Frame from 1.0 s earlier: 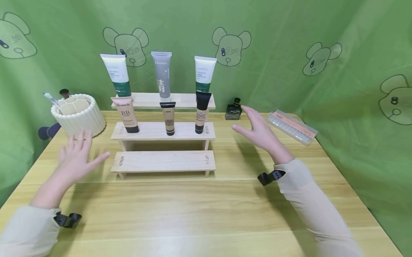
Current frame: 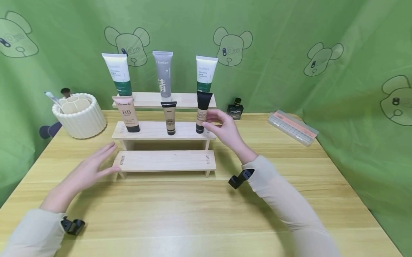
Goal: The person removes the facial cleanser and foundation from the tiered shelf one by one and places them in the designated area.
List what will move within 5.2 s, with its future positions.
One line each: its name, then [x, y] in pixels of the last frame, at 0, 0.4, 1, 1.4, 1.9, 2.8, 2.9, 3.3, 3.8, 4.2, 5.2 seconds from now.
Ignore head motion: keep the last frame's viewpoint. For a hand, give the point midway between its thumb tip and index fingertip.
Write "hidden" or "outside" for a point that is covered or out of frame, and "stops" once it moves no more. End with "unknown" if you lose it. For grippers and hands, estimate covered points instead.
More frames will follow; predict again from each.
black and beige foundation tube: [202, 113] [202, 112] [204, 112] [220, 111] [255, 118] [271, 137] [271, 138] [274, 140] stops
right hand: [214, 118] [212, 118] [214, 118] [229, 117] [262, 123] [281, 140] [281, 140] [283, 142] [285, 142] [286, 142] [286, 139]

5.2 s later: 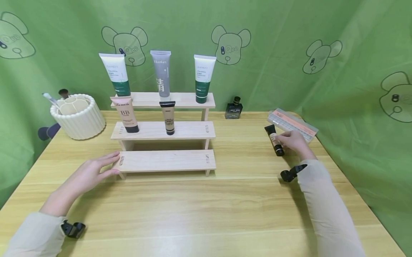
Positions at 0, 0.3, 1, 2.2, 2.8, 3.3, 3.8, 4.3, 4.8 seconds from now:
small tan foundation tube with black cap: [169, 118] [169, 118] [169, 118] [169, 118] [171, 118] [194, 119] [238, 123] [257, 136] [256, 141]
right hand: [285, 137] [279, 122] [227, 111] [181, 120] [183, 120] [206, 121] [249, 125] [267, 136] [266, 141]

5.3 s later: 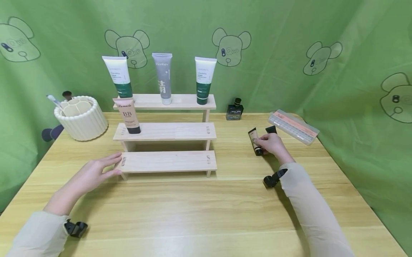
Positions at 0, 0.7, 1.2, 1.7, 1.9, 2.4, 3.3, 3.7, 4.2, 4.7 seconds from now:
right hand: [265, 142] [266, 141] [267, 141] [269, 139] [269, 130] [245, 110] [172, 112] [153, 115] [143, 117] [145, 117]

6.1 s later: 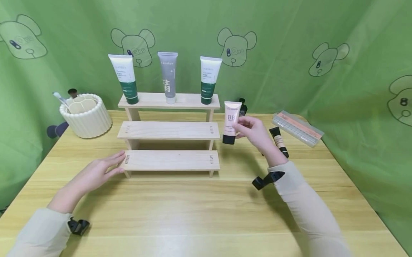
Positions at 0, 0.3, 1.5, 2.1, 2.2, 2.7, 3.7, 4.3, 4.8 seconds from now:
pink BB cream tube: [230, 123] [238, 130] [237, 141] stops
right hand: [242, 123] [250, 129] [249, 138] [251, 140] [251, 140] [253, 129] [227, 72] stops

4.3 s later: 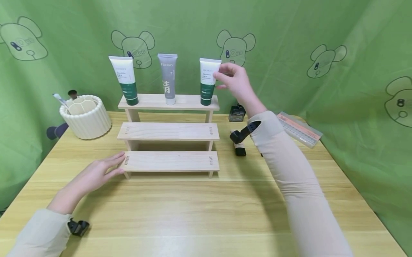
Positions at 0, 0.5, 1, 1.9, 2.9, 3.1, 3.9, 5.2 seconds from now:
white and green cleanser tube: [208, 81] [210, 81] [224, 84] [272, 132] [296, 182] stops
right hand: [224, 73] [225, 73] [240, 78] [288, 124] [306, 171] [307, 171] [309, 168] [267, 113]

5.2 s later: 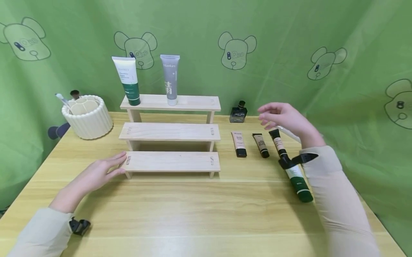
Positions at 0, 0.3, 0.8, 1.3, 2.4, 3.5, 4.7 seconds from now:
gray cleanser tube: [171, 79] [171, 79] [171, 79] [171, 79] [173, 81] [229, 123] [271, 178]
right hand: [268, 114] [244, 105] [214, 93] [191, 83] [186, 82] [241, 123] [281, 174]

